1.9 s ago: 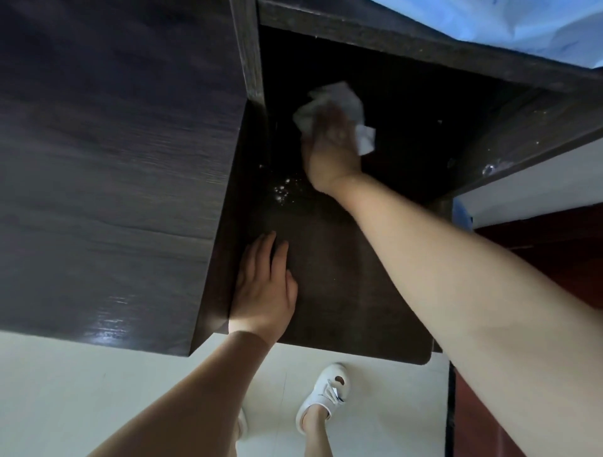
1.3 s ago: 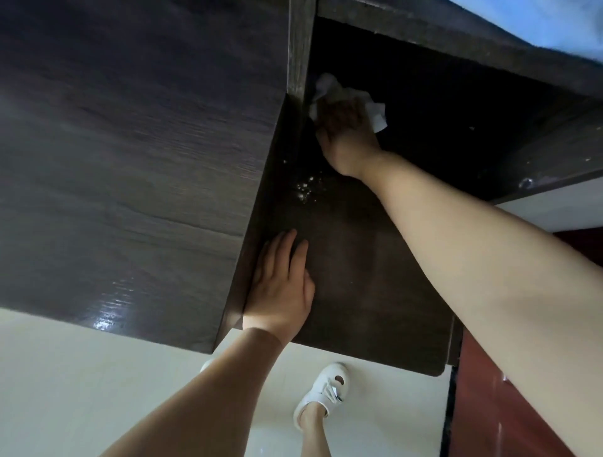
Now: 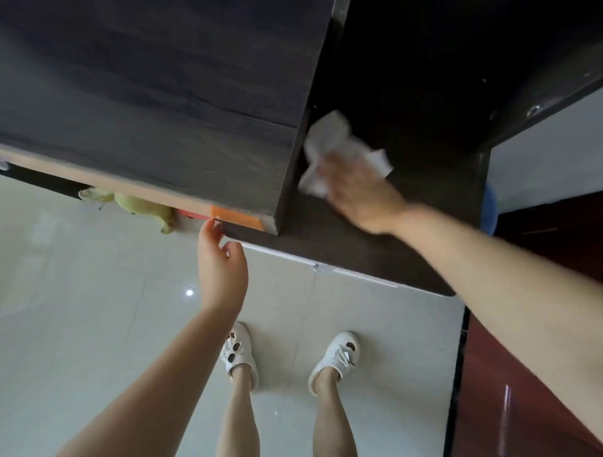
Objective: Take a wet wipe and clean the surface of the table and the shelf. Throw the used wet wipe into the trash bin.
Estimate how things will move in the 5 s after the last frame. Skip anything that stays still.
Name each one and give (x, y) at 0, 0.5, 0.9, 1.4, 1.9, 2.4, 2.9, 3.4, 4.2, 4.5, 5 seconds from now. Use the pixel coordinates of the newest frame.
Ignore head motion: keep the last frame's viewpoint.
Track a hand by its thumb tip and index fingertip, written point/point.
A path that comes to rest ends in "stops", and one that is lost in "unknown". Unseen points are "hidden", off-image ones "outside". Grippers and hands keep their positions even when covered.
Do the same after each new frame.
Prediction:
white wet wipe: (339, 155) (323, 243) (277, 238) (344, 204) (377, 207) (437, 176) (442, 249) (391, 237) outside outside outside
left hand: (227, 245)/(217, 216) (221, 262)/(220, 225) (212, 266)/(227, 227) (321, 226)/(321, 204) (333, 203)/(323, 187) (333, 201)/(323, 182) (332, 202)/(328, 179) (338, 215)/(341, 191) outside outside (576, 214)/(558, 209)
right hand: (326, 189)/(320, 163) (318, 279)/(296, 250) (269, 270)/(245, 242) (329, 242)/(321, 207) (371, 229)/(364, 198) (426, 185)/(441, 159) (433, 271)/(443, 249) (393, 262)/(394, 231) outside outside outside

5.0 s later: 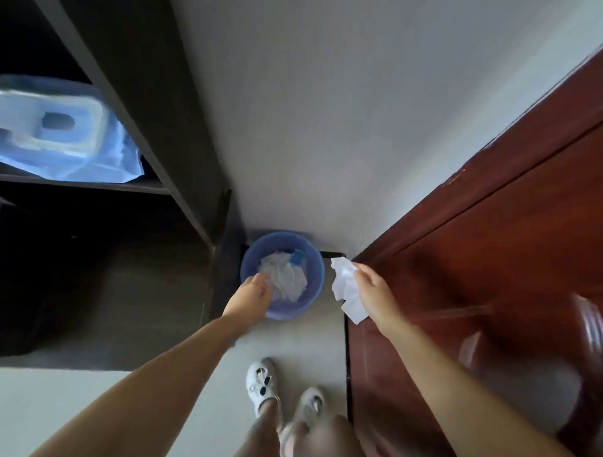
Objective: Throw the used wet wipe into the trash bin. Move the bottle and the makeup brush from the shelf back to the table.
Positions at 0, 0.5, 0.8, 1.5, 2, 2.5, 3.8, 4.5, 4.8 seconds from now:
white wet wipe: (349, 289) (279, 276) (283, 280) (283, 280) (283, 280) hidden hidden hidden hidden
left hand: (264, 285)/(266, 280) (263, 329)/(263, 315) (257, 320)/(260, 309) (279, 237)/(262, 208) outside unknown
right hand: (355, 269)/(343, 262) (281, 270)/(279, 263) (294, 265)/(290, 259) (310, 213)/(303, 189) (5, 273)/(12, 194) unknown

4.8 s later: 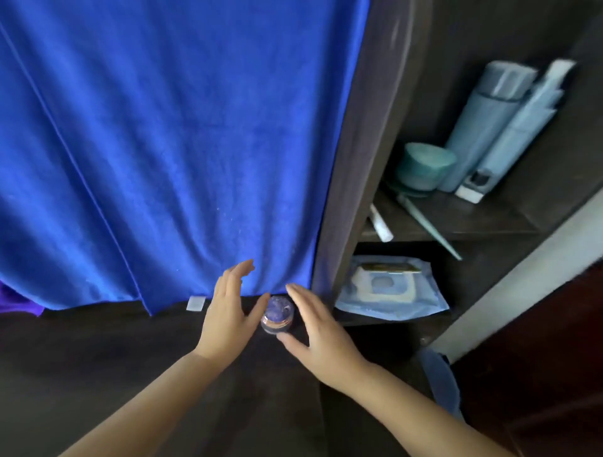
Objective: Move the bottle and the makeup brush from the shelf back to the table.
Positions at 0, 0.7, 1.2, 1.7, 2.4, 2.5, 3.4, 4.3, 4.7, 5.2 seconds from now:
teal jar: (424, 168) (435, 159) (464, 159) (248, 296) (201, 353) (196, 350) hidden (196, 353) stops
small square glass bottle: (474, 187) (472, 185) (510, 174) (313, 300) (249, 357) (243, 359) hidden (248, 356) stops
white-handled makeup brush: (379, 221) (379, 221) (379, 221) (379, 221) (379, 221) (379, 221) hidden (103, 327) (93, 368) (95, 367)
green-handled makeup brush: (424, 221) (424, 221) (424, 221) (424, 221) (424, 221) (424, 221) (431, 219) (184, 329) (145, 368) (158, 365)
left hand: (269, 295)/(256, 261) (456, 161)/(425, 133) (488, 166)/(465, 111) (278, 315)/(256, 257) (210, 371)/(198, 325) (215, 355)/(198, 314) (376, 186)/(368, 184) (113, 300)/(126, 297) (96, 340)/(91, 341) (114, 335)/(100, 333)
right hand: (278, 331)/(285, 286) (478, 187)/(485, 166) (511, 178)/(527, 157) (304, 318)/(316, 295) (235, 368)/(247, 335) (235, 356)/(247, 323) (405, 187)/(410, 189) (156, 300)/(158, 302) (119, 340)/(133, 325) (133, 324)/(150, 317)

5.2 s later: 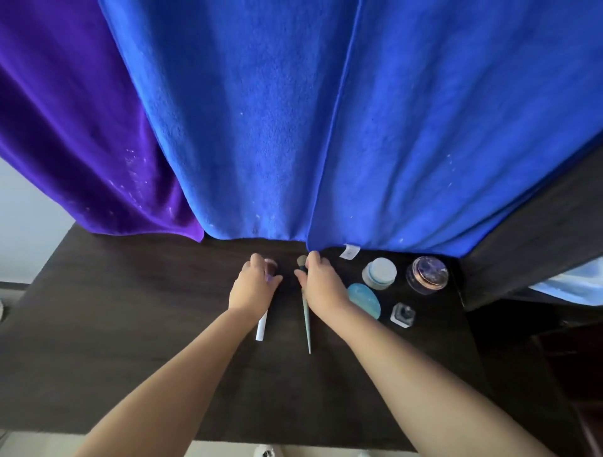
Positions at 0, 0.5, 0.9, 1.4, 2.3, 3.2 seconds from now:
white-handled makeup brush: (265, 302) (273, 271) stops
tall blue capped bottle: outside outside outside outside outside (171, 242)
blue pump bottle: outside outside outside outside outside (231, 245)
left hand: (278, 274)/(265, 270) (518, 202)/(506, 200) outside outside outside (184, 266)/(172, 245)
right hand: (298, 267)/(308, 261) outside outside outside outside (213, 269)/(234, 249)

